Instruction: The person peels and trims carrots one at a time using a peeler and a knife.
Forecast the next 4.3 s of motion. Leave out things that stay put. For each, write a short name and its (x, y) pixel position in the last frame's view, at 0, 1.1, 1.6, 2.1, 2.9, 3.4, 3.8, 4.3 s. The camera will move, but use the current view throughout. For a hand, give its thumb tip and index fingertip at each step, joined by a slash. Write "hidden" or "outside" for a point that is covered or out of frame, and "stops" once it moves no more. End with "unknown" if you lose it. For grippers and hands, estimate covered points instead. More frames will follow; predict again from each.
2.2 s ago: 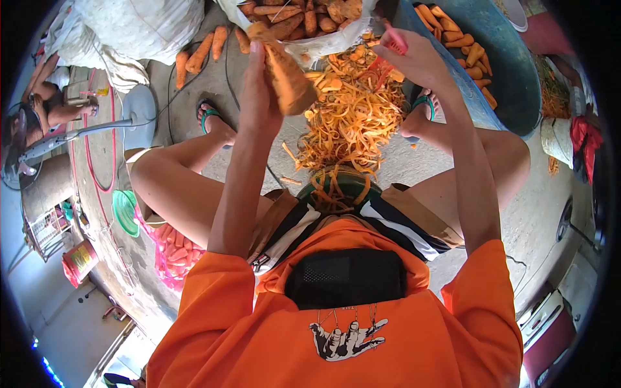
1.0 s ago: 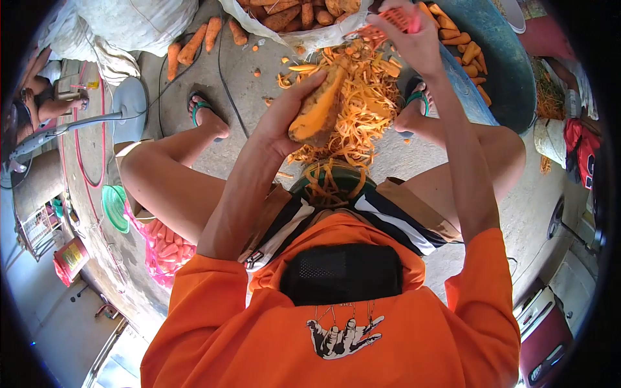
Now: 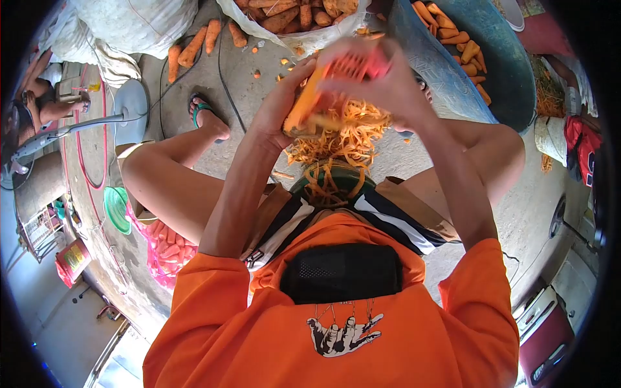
large thick carrot: (307, 101) (314, 100) (309, 105) (310, 109) (309, 114) (311, 112) (307, 113) (312, 115)
orange plastic peeler: (340, 74) (371, 31) (339, 77) (346, 60) (349, 57) (373, 24) (357, 39) (385, 19)
pink-handled knife: (380, 62) (409, 23) (385, 61) (385, 47) (389, 45) (402, 20) (395, 30) (422, 18)
right hand: (332, 63)/(333, 49) (354, 33)/(354, 24) (332, 62)/(334, 46) (336, 57)/(337, 43) (335, 55)/(343, 42) (351, 31)/(357, 20) (335, 47)/(342, 36) (370, 10)/(375, 6)

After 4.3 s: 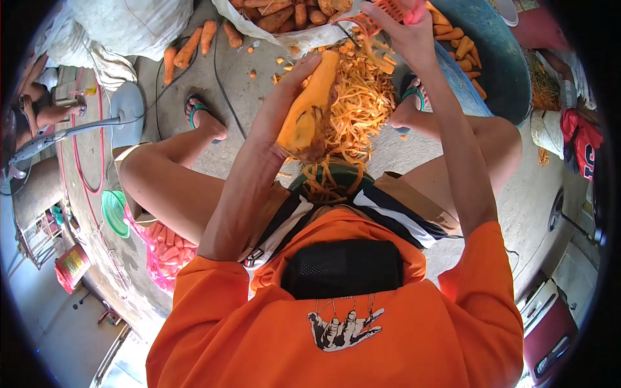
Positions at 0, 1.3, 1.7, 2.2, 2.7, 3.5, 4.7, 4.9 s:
large thick carrot: (310, 110) (306, 104) (308, 104) (307, 104) (300, 102) (304, 107) (319, 83) (299, 52)
orange plastic peeler: (380, 14) (376, 14) (377, 14) (369, 24) (359, 29) (370, 20) (386, 22) (404, 14)
pink-handled knife: (416, 12) (412, 12) (411, 12) (406, 20) (397, 21) (402, 17) (431, 14) (453, 12)
left hand: (311, 58)/(327, 60) (307, 58)/(326, 63) (306, 55)/(326, 62) (307, 57)/(326, 63) (301, 54)/(316, 60) (304, 57)/(323, 65) (328, 65)/(318, 79) (275, 39)/(287, 44)
right hand: (365, 6)/(371, 2) (358, 12)/(364, 5) (361, 10)/(368, 5) (350, 21)/(358, 15) (342, 24)/(350, 16) (349, 15)/(359, 11) (384, 0)/(390, 2) outside

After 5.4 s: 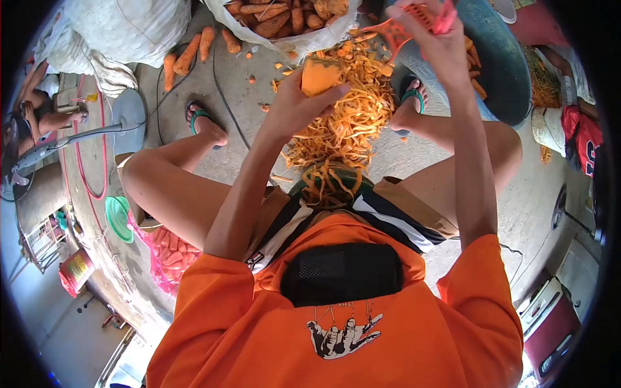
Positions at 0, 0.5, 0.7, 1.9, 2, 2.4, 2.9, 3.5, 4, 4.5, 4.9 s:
large thick carrot: (319, 78) (313, 76) (315, 81) (289, 61) (291, 61) (296, 62) (287, 59) (302, 62) (304, 62) (311, 64) (304, 65)
orange plastic peeler: (403, 27) (370, 21) (370, 21) (346, 88) (342, 94) (340, 97) (373, 76) (340, 91) (349, 95) (367, 78) (348, 98)
pink-handled knife: (445, 17) (404, 15) (398, 17) (337, 55) (329, 61) (325, 63) (365, 42) (335, 56) (340, 60) (361, 38) (333, 65)
left hand: (344, 90)/(338, 82) (332, 88)/(322, 70) (334, 94)/(324, 78) (315, 76)/(304, 64) (314, 73)/(300, 60) (311, 73)/(302, 64) (306, 72)/(290, 64) (320, 75)/(301, 64) (328, 74)/(311, 67) (321, 73)/(314, 50) (327, 98)/(310, 51)
right hand: (396, 6)/(402, 9) (356, 11)/(362, 10) (358, 15)/(367, 10) (331, 70)/(338, 55) (326, 75)/(333, 59) (331, 70)/(337, 61) (363, 60)/(374, 54) (333, 67)/(343, 60) (341, 69)/(342, 56) (359, 58)/(367, 50) (342, 75)/(346, 63)

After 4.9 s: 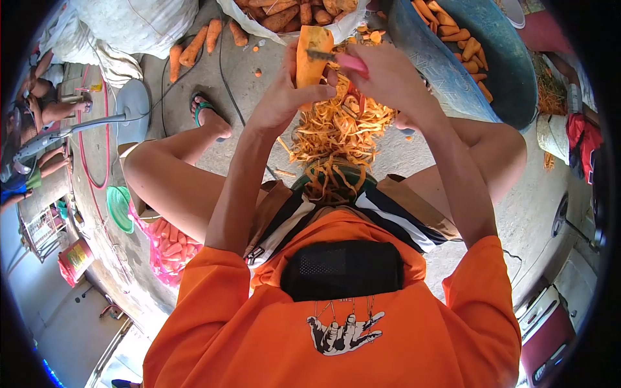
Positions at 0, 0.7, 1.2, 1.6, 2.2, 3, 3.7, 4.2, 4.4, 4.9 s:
large thick carrot: (312, 58) (308, 61) (307, 64) (315, 76) (313, 69) (309, 64) (304, 60) (303, 57) (305, 61) (302, 62)
orange plastic peeler: (355, 93) (351, 101) (356, 91) (383, 79) (377, 76) (353, 94) (349, 105) (346, 97) (347, 99) (367, 119)
pink-handled knife: (341, 60) (327, 70) (339, 57) (374, 40) (370, 37) (342, 56) (327, 72) (332, 60) (333, 60) (344, 62)
left hand: (335, 92)/(318, 45) (332, 85)/(304, 51) (323, 83)/(316, 52) (332, 99)/(324, 60) (334, 92)/(323, 51) (327, 78)/(310, 42) (327, 87)/(296, 40) (321, 80)/(292, 37) (318, 86)/(301, 42) (303, 93)/(307, 38)
right hand: (350, 70)/(354, 59) (346, 81)/(344, 69) (350, 66)/(349, 55) (375, 57)/(382, 52) (371, 54)/(382, 49) (345, 67)/(349, 56) (342, 80)/(341, 69) (341, 69)/(342, 63) (341, 68)/(342, 61) (331, 95)/(340, 108)

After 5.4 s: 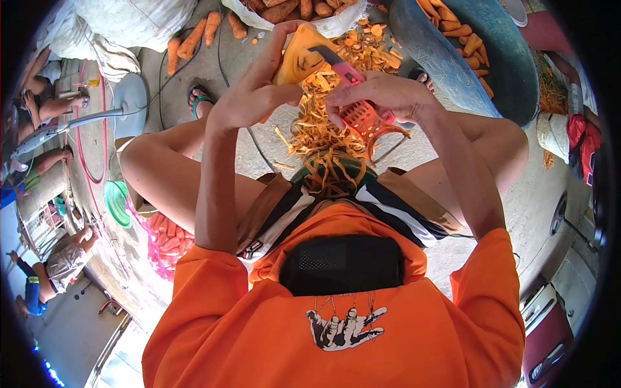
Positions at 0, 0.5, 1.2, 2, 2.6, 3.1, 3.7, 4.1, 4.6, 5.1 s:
large thick carrot: (302, 58) (303, 54) (292, 47) (289, 42) (288, 37) (298, 43) (296, 44) (303, 50) (267, 37) (291, 43)
orange plastic peeler: (367, 122) (353, 123) (356, 98) (344, 95) (328, 97) (334, 93) (332, 102) (333, 97) (337, 121) (340, 118)
pink-handled knife: (343, 68) (334, 67) (351, 55) (331, 54) (319, 58) (323, 54) (321, 59) (328, 55) (333, 71) (330, 52)
left hand: (301, 89)/(308, 31) (303, 84)/(301, 31) (307, 67)/(290, 22) (327, 62)/(283, 24) (322, 64)/(283, 22) (322, 74)/(299, 26) (319, 76)/(298, 31) (325, 79)/(306, 32) (295, 62)/(259, 20) (316, 79)/(292, 19)
right hand: (328, 99)/(339, 117) (320, 100)/(329, 118) (340, 69)/(354, 73) (347, 69)/(341, 60) (330, 72)/(327, 60) (335, 67)/(331, 59) (331, 70)/(332, 63) (329, 69)/(332, 65) (323, 89)/(337, 96) (313, 80)/(316, 95)

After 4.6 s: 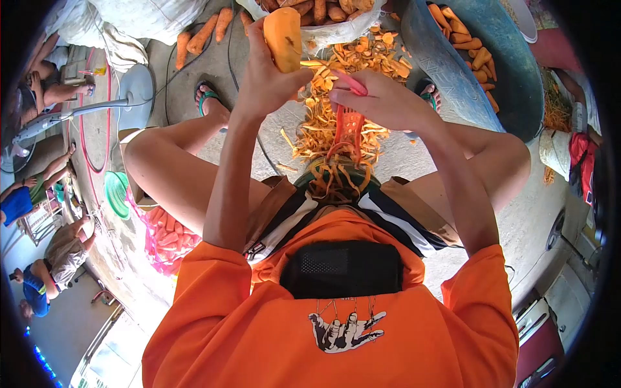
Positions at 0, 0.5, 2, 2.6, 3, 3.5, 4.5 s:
large thick carrot: (283, 41) (309, 50) (305, 46) (309, 51) (311, 49) (310, 55) (459, 3)
orange plastic peeler: (347, 130) (352, 128) (341, 113) (343, 108) (355, 115) (372, 102) (559, 66)
pink-handled knife: (346, 80) (347, 62) (335, 71) (338, 64) (351, 68) (380, 58) (534, 69)
left hand: (310, 68)/(276, 22) (332, 88)/(311, 25) (333, 76)/(306, 34) (340, 78)/(306, 32) (327, 76)/(301, 27) (328, 77)/(313, 41) (329, 10)/(313, 12)
right hand: (335, 98)/(349, 105) (328, 89)/(330, 104) (342, 89)/(341, 80) (344, 80)/(345, 70) (344, 80)/(356, 90) (362, 71)/(376, 75) unknown

